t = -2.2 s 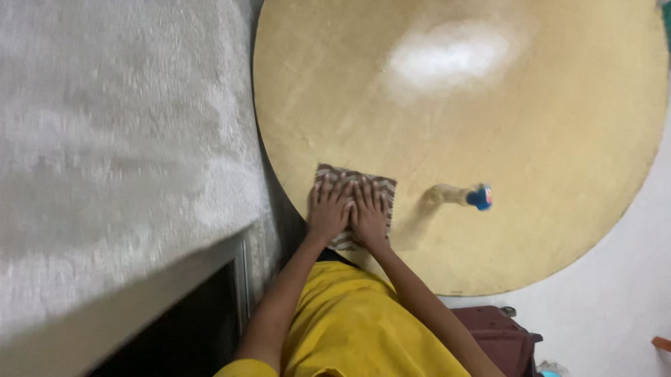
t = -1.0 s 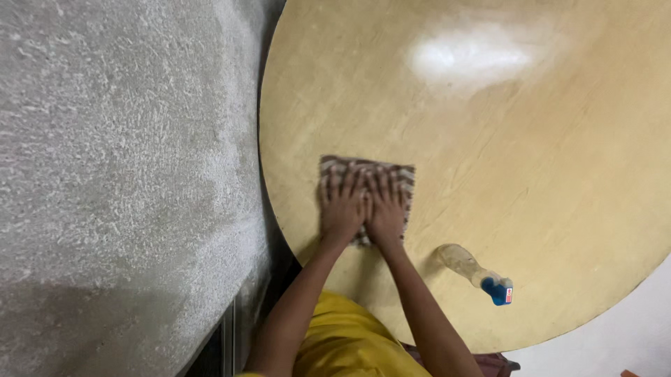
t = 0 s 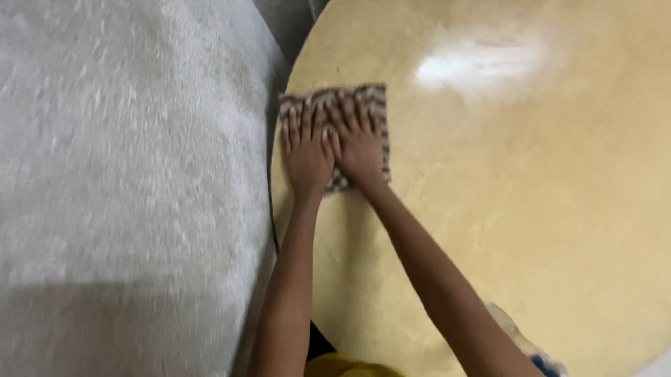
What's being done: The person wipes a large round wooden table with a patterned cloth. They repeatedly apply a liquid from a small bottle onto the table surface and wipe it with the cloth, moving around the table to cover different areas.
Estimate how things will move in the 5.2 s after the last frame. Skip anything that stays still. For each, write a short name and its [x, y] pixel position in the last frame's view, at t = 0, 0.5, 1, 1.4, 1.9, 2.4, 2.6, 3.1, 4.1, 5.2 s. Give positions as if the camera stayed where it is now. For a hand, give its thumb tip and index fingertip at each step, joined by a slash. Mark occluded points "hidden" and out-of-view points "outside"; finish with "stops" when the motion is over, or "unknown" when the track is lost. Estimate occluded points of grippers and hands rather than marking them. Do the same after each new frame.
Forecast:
brown chevron-patterned cloth: [335, 136] [399, 197] [396, 118] [354, 255] [357, 311] [366, 311] [368, 308] [372, 320] [383, 311] [422, 332]
left hand: [329, 135]/[320, 108] [397, 194]/[396, 168] [384, 108]/[383, 83] [346, 255]/[342, 229] [339, 358]/[340, 336] [328, 345]/[328, 335] [329, 343]/[329, 335] [327, 363]/[325, 360] [382, 314]/[380, 288] [419, 332]/[419, 304]
right hand: [331, 135]/[333, 106] [399, 193]/[408, 169] [390, 108]/[399, 84] [351, 256]/[357, 230] outside/[386, 355] [391, 368]/[390, 339] [392, 359]/[394, 333] [398, 347]/[401, 335] [386, 313]/[391, 288] [424, 332]/[430, 308]

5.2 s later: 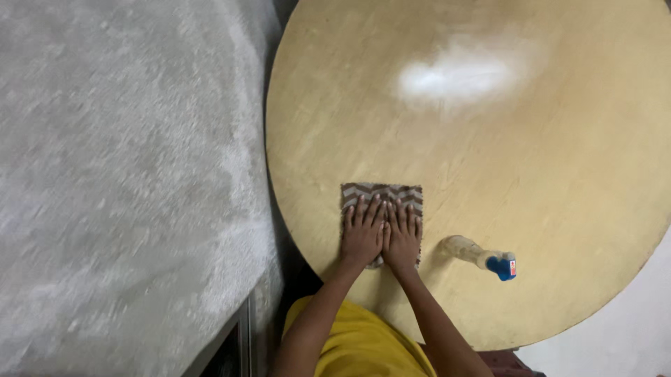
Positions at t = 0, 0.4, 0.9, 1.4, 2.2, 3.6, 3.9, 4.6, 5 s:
brown chevron-patterned cloth: [382, 223] [399, 128] [335, 141] [369, 221] [373, 270] outside outside [347, 110] [344, 277]
left hand: [379, 223]/[378, 200] [395, 130]/[396, 108] [336, 142]/[327, 120] [370, 220]/[366, 195] [355, 327]/[350, 302] outside outside [347, 108]/[339, 81] [344, 279]/[336, 255]
right hand: [383, 223]/[387, 202] [398, 130]/[406, 109] [340, 145]/[340, 121] [375, 223]/[378, 201] [391, 329]/[397, 305] outside outside [355, 112]/[358, 89] [350, 278]/[356, 255]

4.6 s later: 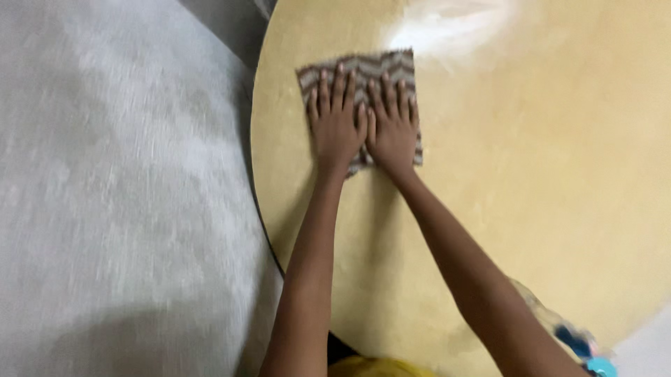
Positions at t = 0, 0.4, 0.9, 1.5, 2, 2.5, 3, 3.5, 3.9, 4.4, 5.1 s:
brown chevron-patterned cloth: [361, 111] [369, 328] [369, 352] [365, 353] [380, 359] [384, 340] [395, 358] [386, 348] [390, 343] [397, 349] [397, 337]
clear spray bottle with blue nozzle: [550, 319] [550, 319] [550, 319] [550, 319] [550, 319] [550, 319] [550, 319] [523, 328] [529, 300] [530, 323] [346, 229]
left hand: [361, 108]/[349, 74] [369, 333]/[357, 301] outside outside [369, 344]/[358, 314] outside/[373, 363] outside [421, 347]/[413, 316] [424, 342]/[419, 309] [425, 352]/[423, 320] [415, 345]/[414, 312]
right hand: [371, 112]/[373, 83] [376, 328]/[382, 298] outside outside outside outside/[428, 376] outside [535, 361]/[554, 325] [547, 282]/[541, 280] [538, 316]/[536, 319] [312, 237]/[331, 205]

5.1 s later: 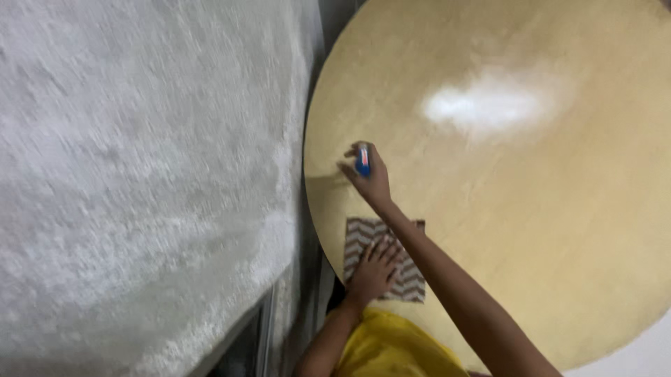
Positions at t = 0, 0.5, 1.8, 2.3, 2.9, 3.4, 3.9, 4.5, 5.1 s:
brown chevron-patterned cloth: [385, 260] [383, 257] [453, 242] [465, 175] [482, 305] [481, 298] [480, 297] [553, 328] [508, 287]
clear spray bottle with blue nozzle: [360, 168] [376, 158] stops
left hand: [397, 266]/[399, 243] [384, 275]/[387, 251] [456, 251]/[458, 227] [464, 185]/[464, 164] [486, 329]/[478, 304] [472, 346]/[463, 324] [474, 333]/[457, 327] [530, 354]/[526, 351] [468, 307]/[463, 297]
right hand: [339, 163]/[354, 144] [401, 278]/[417, 248] [457, 251]/[465, 231] [465, 182]/[476, 161] [502, 320]/[502, 294] [518, 325]/[526, 301] [530, 308]/[523, 306] [616, 331]/[606, 333] [550, 256]/[539, 263]

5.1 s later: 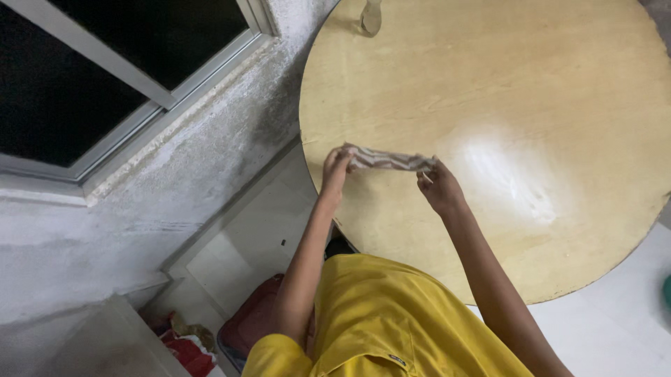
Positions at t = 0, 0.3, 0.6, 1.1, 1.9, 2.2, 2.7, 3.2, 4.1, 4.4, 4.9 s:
brown chevron-patterned cloth: [389, 160] [369, 173] [377, 178] [366, 133] [465, 246] [483, 252] [495, 257] [512, 257] [622, 260] [628, 253] outside
left hand: [349, 153]/[351, 150] [334, 208]/[332, 204] [358, 215]/[352, 204] [363, 136]/[363, 119] [469, 247]/[473, 227] [450, 270]/[443, 247] [465, 274]/[452, 271] [509, 276]/[502, 275] [591, 255]/[574, 239] [593, 257]/[583, 243] outside
right hand: [435, 159]/[424, 161] [430, 210]/[422, 217] [416, 214]/[422, 203] [366, 132]/[369, 114] [476, 253]/[485, 236] [495, 297]/[512, 279] [501, 293]/[499, 293] [515, 279]/[508, 280] outside outside outside

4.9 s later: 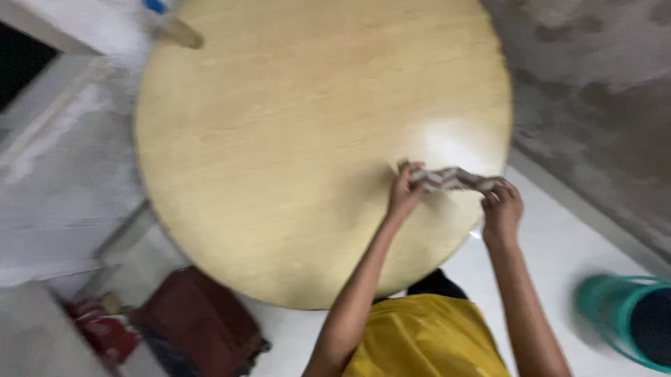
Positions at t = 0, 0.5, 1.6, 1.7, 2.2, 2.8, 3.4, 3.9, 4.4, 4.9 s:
brown chevron-patterned cloth: [451, 179] [464, 162] [491, 175] [485, 152] [430, 224] [435, 212] [418, 244] [409, 249] [431, 256] [402, 240]
left hand: [419, 185]/[417, 168] [440, 234]/[431, 226] [497, 179]/[491, 158] [487, 156]/[481, 136] [434, 242]/[418, 223] [457, 239]/[455, 241] [381, 244]/[380, 240] [375, 266]/[369, 255] [398, 267]/[402, 268] [441, 258]/[427, 240]
right hand: [494, 188]/[494, 183] [505, 224]/[504, 222] [496, 180]/[499, 162] [487, 156]/[491, 137] [439, 233]/[429, 215] [464, 230]/[467, 230] [450, 228]/[443, 229] [447, 235]/[447, 235] [451, 238]/[438, 237] [433, 252]/[419, 248]

